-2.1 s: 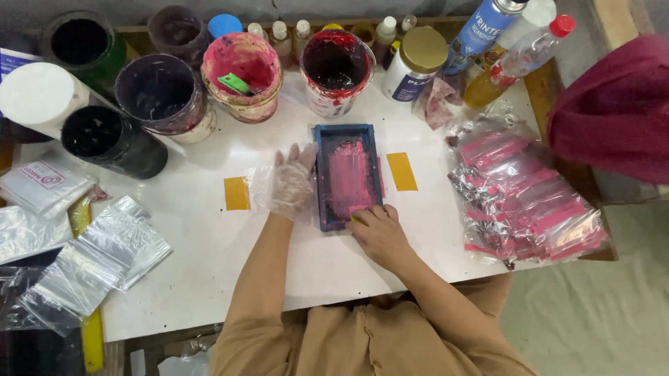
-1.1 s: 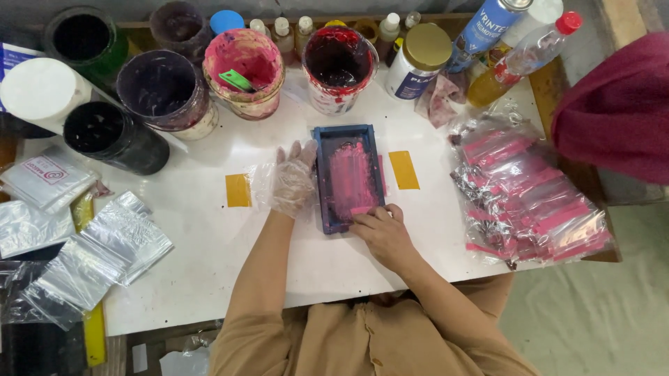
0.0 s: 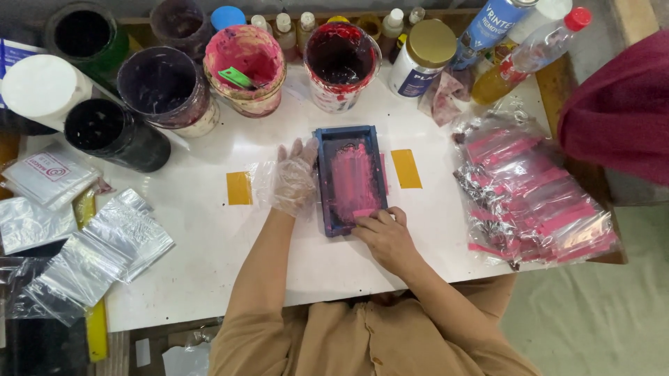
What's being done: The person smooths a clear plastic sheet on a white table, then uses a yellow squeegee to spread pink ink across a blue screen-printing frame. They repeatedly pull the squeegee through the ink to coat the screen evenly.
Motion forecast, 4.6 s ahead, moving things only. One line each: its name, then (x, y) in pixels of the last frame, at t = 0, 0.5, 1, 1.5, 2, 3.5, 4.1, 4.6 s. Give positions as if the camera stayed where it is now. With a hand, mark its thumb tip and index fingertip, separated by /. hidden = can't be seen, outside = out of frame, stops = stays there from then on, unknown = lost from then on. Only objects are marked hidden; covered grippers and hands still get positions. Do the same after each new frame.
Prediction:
yellow squeegee: (363, 214) (364, 214) (363, 213) (362, 219) (367, 159) (351, 162) (359, 178) (363, 191)
left hand: (315, 172)/(315, 147) (317, 169)/(316, 147) (348, 209)/(337, 152) (341, 231)/(335, 158) (339, 219)/(338, 157) unknown
right hand: (361, 233)/(356, 233) (360, 232)/(356, 232) (359, 230)/(356, 231) (359, 232)/(354, 223) (369, 164)/(372, 161) (355, 165)/(355, 165) (365, 186)/(363, 185) (365, 196)/(372, 195)

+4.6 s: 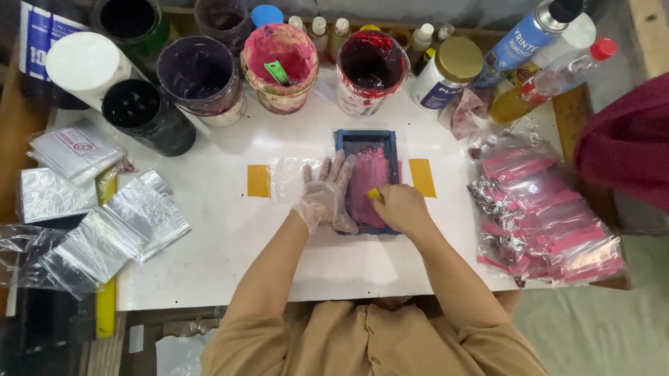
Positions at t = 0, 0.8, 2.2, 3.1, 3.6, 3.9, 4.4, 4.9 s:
yellow squeegee: (374, 194) (366, 205) (366, 161) (367, 219) (378, 234) stops
left hand: (342, 200)/(356, 162) (355, 216)/(355, 158) (346, 205)/(358, 161) (352, 229)/(351, 158) (336, 171)/(318, 145) (328, 160)/(309, 139) stops
right hand: (377, 198)/(383, 199) (375, 215)/(371, 211) (373, 161)/(372, 166) (377, 224)/(370, 220) (402, 211)/(406, 197) (394, 212)/(402, 198) (395, 216)/(399, 204) (380, 251)/(379, 231)

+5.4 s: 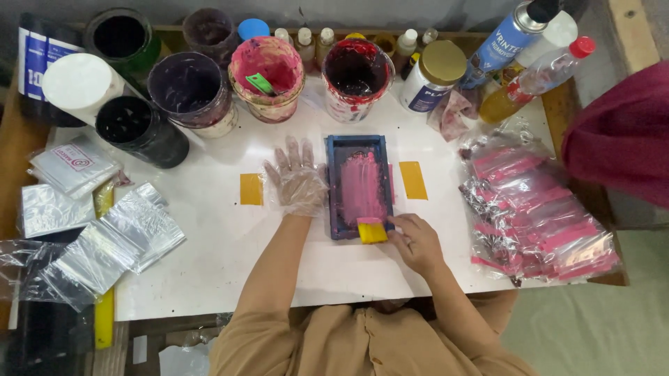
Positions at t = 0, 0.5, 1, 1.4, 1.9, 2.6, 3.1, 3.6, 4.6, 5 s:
yellow squeegee: (372, 231) (340, 225) stops
blue screen-printing frame: (360, 187) (360, 186) (360, 186) (360, 186) (360, 185) (361, 184) (362, 185) (381, 181) (396, 177) (328, 184)
right hand: (389, 231)/(386, 218) (387, 207)/(394, 198) (388, 207)/(393, 197) (388, 208)/(392, 197) (388, 207)/(392, 197) (388, 207)/(391, 197) (388, 206)/(391, 198) (410, 206)/(414, 197) (421, 205)/(426, 197) (351, 204)/(353, 191)

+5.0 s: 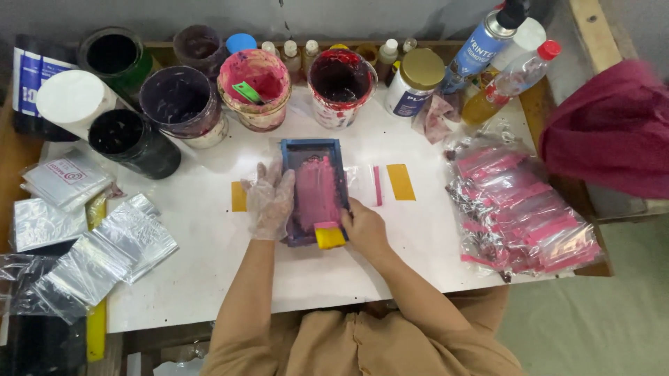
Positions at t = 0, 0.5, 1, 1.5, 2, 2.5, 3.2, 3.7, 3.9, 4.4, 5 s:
right hand: (338, 212)/(341, 199) (332, 211)/(337, 198) (332, 211)/(337, 199) (332, 210)/(338, 197) (333, 207)/(339, 193) (333, 209)/(338, 195) (331, 211)/(337, 195) (363, 205)/(357, 191) (367, 202)/(362, 190) (355, 202)/(351, 195) (337, 214)/(335, 203)

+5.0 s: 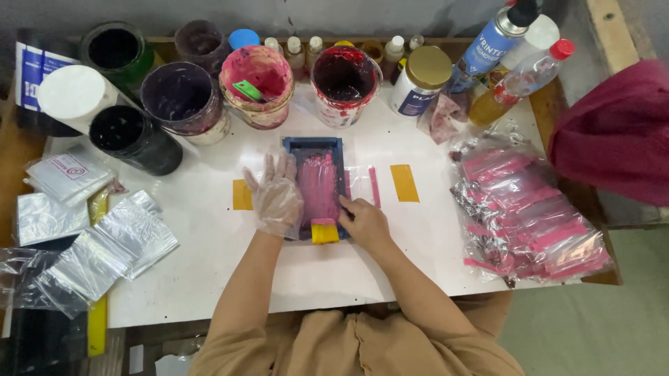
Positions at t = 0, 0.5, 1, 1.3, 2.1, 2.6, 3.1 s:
yellow squeegee: (324, 232) (324, 232) (324, 232) (324, 232) (321, 233) (324, 182) (314, 163)
left hand: (289, 188)/(293, 158) (313, 218)/(295, 158) (298, 182)/(296, 158) (291, 188)/(290, 156) (297, 164)/(292, 148) stops
right hand: (339, 215)/(337, 203) (341, 213)/(341, 204) (341, 213)/(340, 203) (342, 214)/(341, 204) (323, 247)/(323, 226) (330, 184)/(331, 182) (322, 165)/(322, 166)

